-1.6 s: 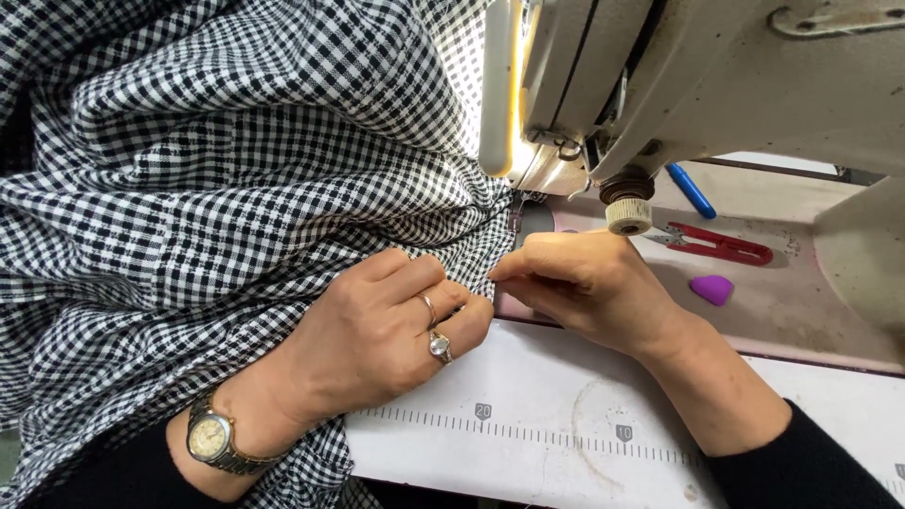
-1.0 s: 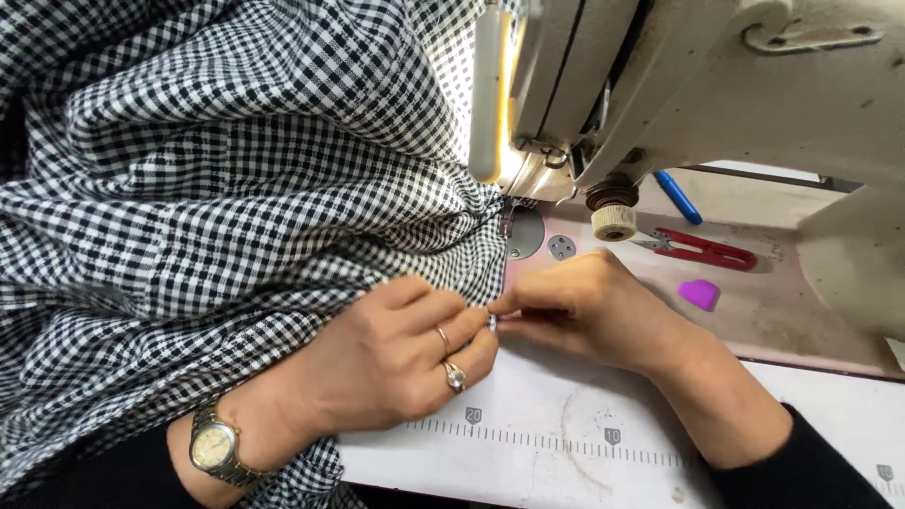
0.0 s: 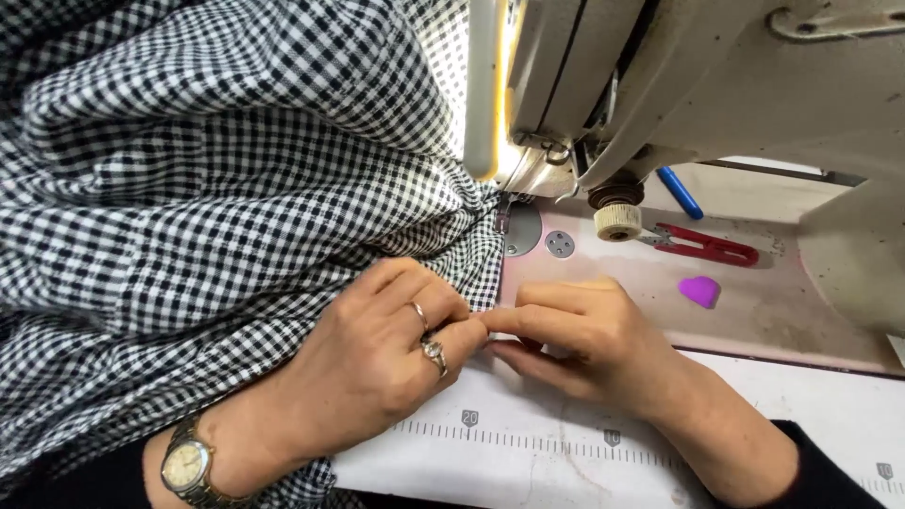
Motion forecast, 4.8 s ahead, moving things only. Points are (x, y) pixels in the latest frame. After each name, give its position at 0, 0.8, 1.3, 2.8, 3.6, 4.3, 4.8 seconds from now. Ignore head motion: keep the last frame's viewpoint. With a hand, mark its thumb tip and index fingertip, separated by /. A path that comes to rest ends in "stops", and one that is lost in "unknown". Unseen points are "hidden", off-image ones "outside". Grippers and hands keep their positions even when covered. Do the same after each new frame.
black and white gingham fabric: (226, 184) (197, 178) (224, 150) (248, 158) (255, 170) stops
left hand: (478, 322)/(475, 325) (488, 360)/(451, 342) (424, 262)/(433, 254) (456, 340)/(498, 278) (461, 311)/(431, 341) (454, 334)/(437, 337) (448, 337)/(446, 324)
right hand: (493, 345)/(481, 324) (494, 357)/(483, 337) (523, 364)/(503, 328) (471, 383)/(477, 378) (475, 363)/(469, 363) (475, 359)/(466, 356) (471, 359)/(464, 352)

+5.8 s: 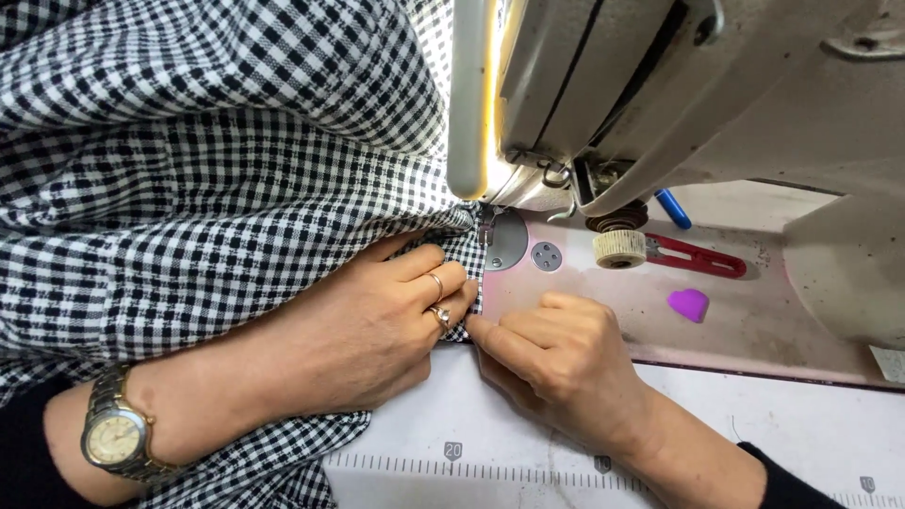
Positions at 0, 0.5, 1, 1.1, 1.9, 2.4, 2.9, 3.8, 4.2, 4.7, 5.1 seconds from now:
black and white gingham fabric: (212, 163) (210, 157) (206, 167) (202, 163) (202, 166) (211, 163) (215, 169) (219, 173) (221, 174) (221, 173) (232, 170)
left hand: (437, 339)/(462, 291) (435, 345)/(448, 316) (445, 324)/(474, 272) (449, 324)/(463, 276) (439, 324)/(414, 327) (439, 335)/(471, 282) (439, 330)/(465, 294) (466, 312)/(432, 343) (464, 320)/(438, 340) (467, 317)/(459, 324) (468, 318)/(454, 334)
right hand: (474, 333)/(473, 330) (477, 332)/(503, 357) (467, 324)/(480, 324) (467, 321)/(478, 318) (473, 326)/(477, 331) (470, 327)/(467, 321) (473, 322)/(467, 308) (498, 319)/(468, 300) (507, 322)/(478, 307) (506, 332)/(465, 317) (499, 334)/(465, 317)

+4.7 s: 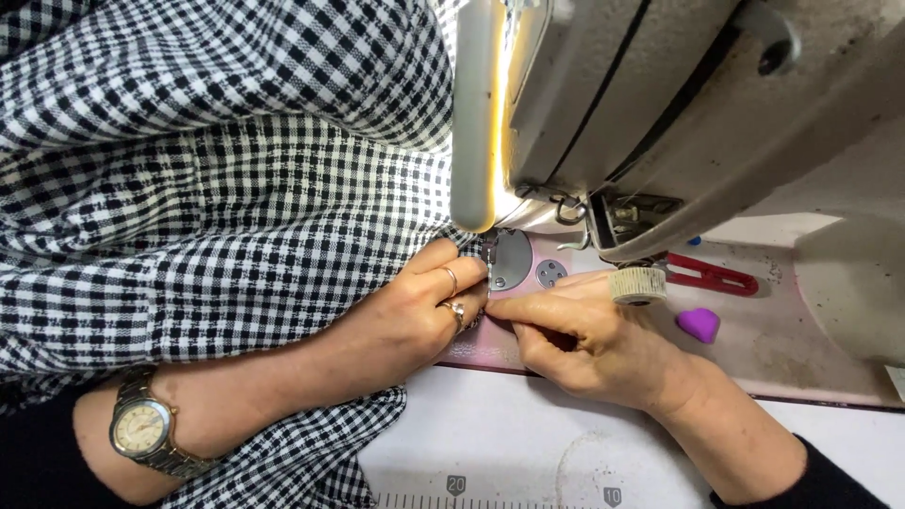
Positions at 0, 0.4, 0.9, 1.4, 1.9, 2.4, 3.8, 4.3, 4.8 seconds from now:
black and white gingham fabric: (226, 170) (237, 166) (227, 169) (221, 171) (198, 181) (170, 164) (145, 155) (138, 135) (141, 130)
left hand: (488, 307)/(477, 314) (488, 308)/(472, 324) (482, 297)/(444, 314) (478, 295)/(466, 306) (486, 283)/(464, 315) (471, 270)/(463, 278) (462, 278)/(456, 279) (457, 272)/(457, 270) (454, 272)/(459, 270)
right hand: (527, 320)/(485, 307) (521, 322)/(485, 307) (522, 309)/(483, 291) (516, 303)/(488, 295) outside outside unknown

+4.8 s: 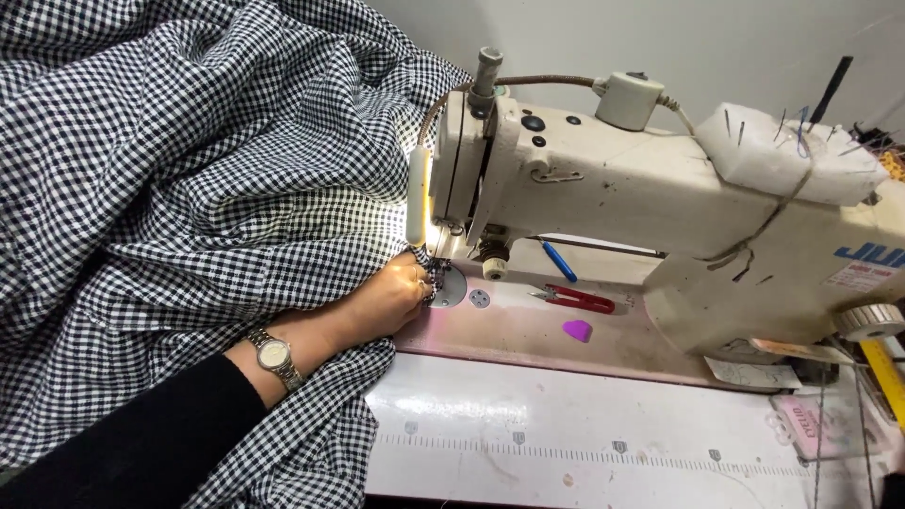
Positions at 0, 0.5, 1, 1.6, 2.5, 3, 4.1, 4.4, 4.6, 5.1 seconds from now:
black and white gingham fabric: (219, 205) (224, 209) (196, 239) (196, 248) (211, 247) (217, 220) (155, 264) (161, 281) (149, 279) (172, 258)
red thread snips: (574, 298) (568, 300) (502, 284) (436, 313) (440, 309) (623, 310) (639, 303) stops
left hand: (418, 303)/(421, 303) (415, 286)/(424, 284) (389, 294)/(409, 266) (391, 302)/(414, 265) (394, 306)/(421, 287) (388, 258)/(393, 259) (390, 308)/(391, 275) (383, 313)/(377, 277) (345, 282)/(356, 262) (370, 308)/(366, 306)
right hand: (838, 354)/(835, 345) (573, 310)/(555, 292) (492, 300)/(481, 306) (440, 287)/(427, 322) (441, 289)/(430, 318) (604, 312)/(616, 298) (491, 285)/(481, 275) (420, 289)/(405, 280) (418, 266)/(405, 272) (429, 251)/(423, 265)

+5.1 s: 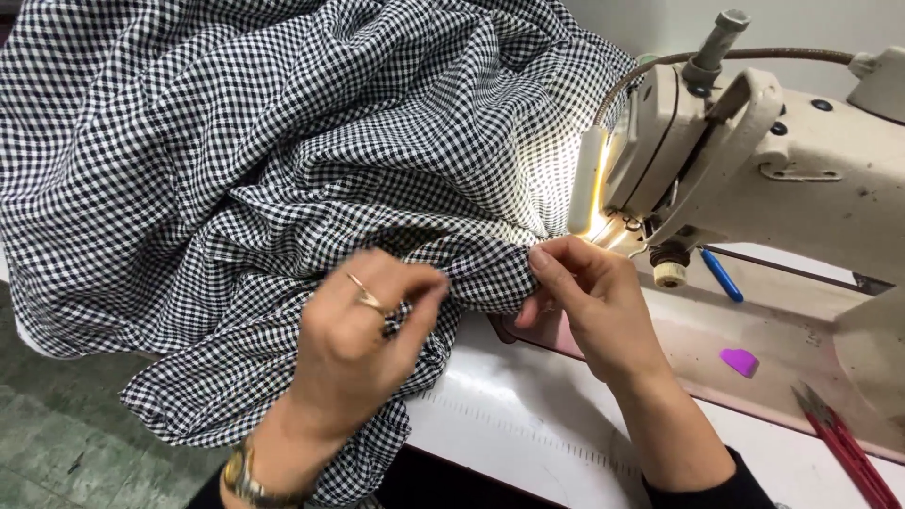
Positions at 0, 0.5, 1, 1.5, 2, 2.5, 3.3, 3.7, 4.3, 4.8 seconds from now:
black and white gingham fabric: (304, 191) (295, 182) (303, 186) (311, 186) (321, 187) (320, 194) (318, 182) (315, 175) (316, 174) (320, 185)
left hand: (446, 285)/(441, 278) (416, 275)/(384, 233) (411, 275)/(400, 268) (393, 235)/(412, 193) (392, 266)/(411, 230) (377, 199)/(377, 197) (405, 161)/(402, 149) (447, 276)/(446, 245) (425, 275)/(411, 271) (400, 239)/(372, 231)
right hand: (531, 256)/(522, 273) (531, 282)/(524, 276) (531, 290)/(525, 289) (523, 305)/(526, 304) (527, 304)/(522, 306) (527, 298)/(524, 298) (539, 273)/(540, 266) (537, 258)/(540, 260) (555, 260)/(553, 253) (567, 258)/(572, 261)

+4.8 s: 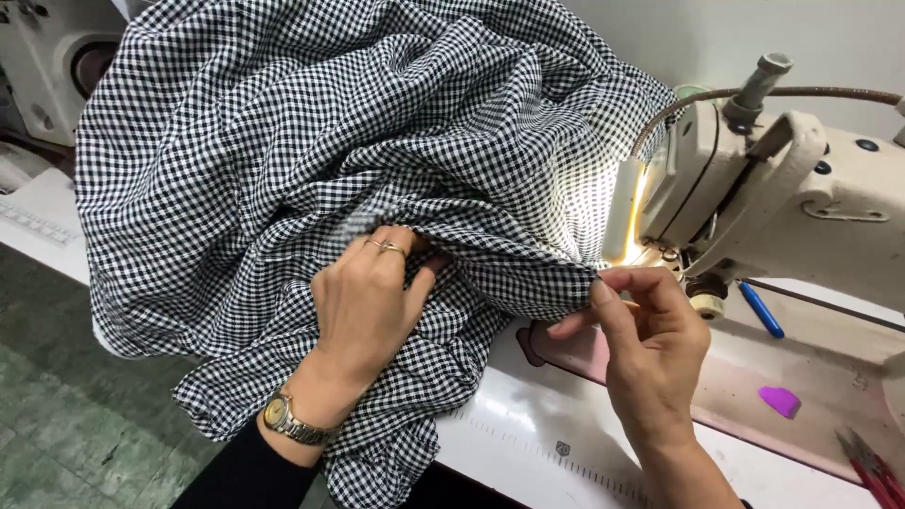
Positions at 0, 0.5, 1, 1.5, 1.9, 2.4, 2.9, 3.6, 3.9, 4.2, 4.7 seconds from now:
black and white gingham fabric: (361, 205) (361, 210) (346, 212) (307, 186) (248, 179) (277, 250) (155, 274) (280, 281) (292, 287) (303, 289) (280, 279)
left hand: (431, 258)/(406, 249) (407, 295)/(406, 212) (406, 296)/(386, 239) (363, 182)/(342, 98) (156, 152)/(202, 95) (212, 275)/(204, 247) (226, 292)/(217, 267) (105, 251)/(112, 240) (134, 271)/(95, 279) (192, 347)/(163, 279) outside
right hand: (596, 285)/(601, 288) (603, 285)/(607, 290) (551, 215)/(549, 216) outside (403, 31)/(409, 25) (504, 224)/(505, 221) (259, 31)/(263, 56) (621, 277)/(622, 281) (575, 315)/(577, 324) (583, 314)/(589, 293) (608, 335)/(589, 307)

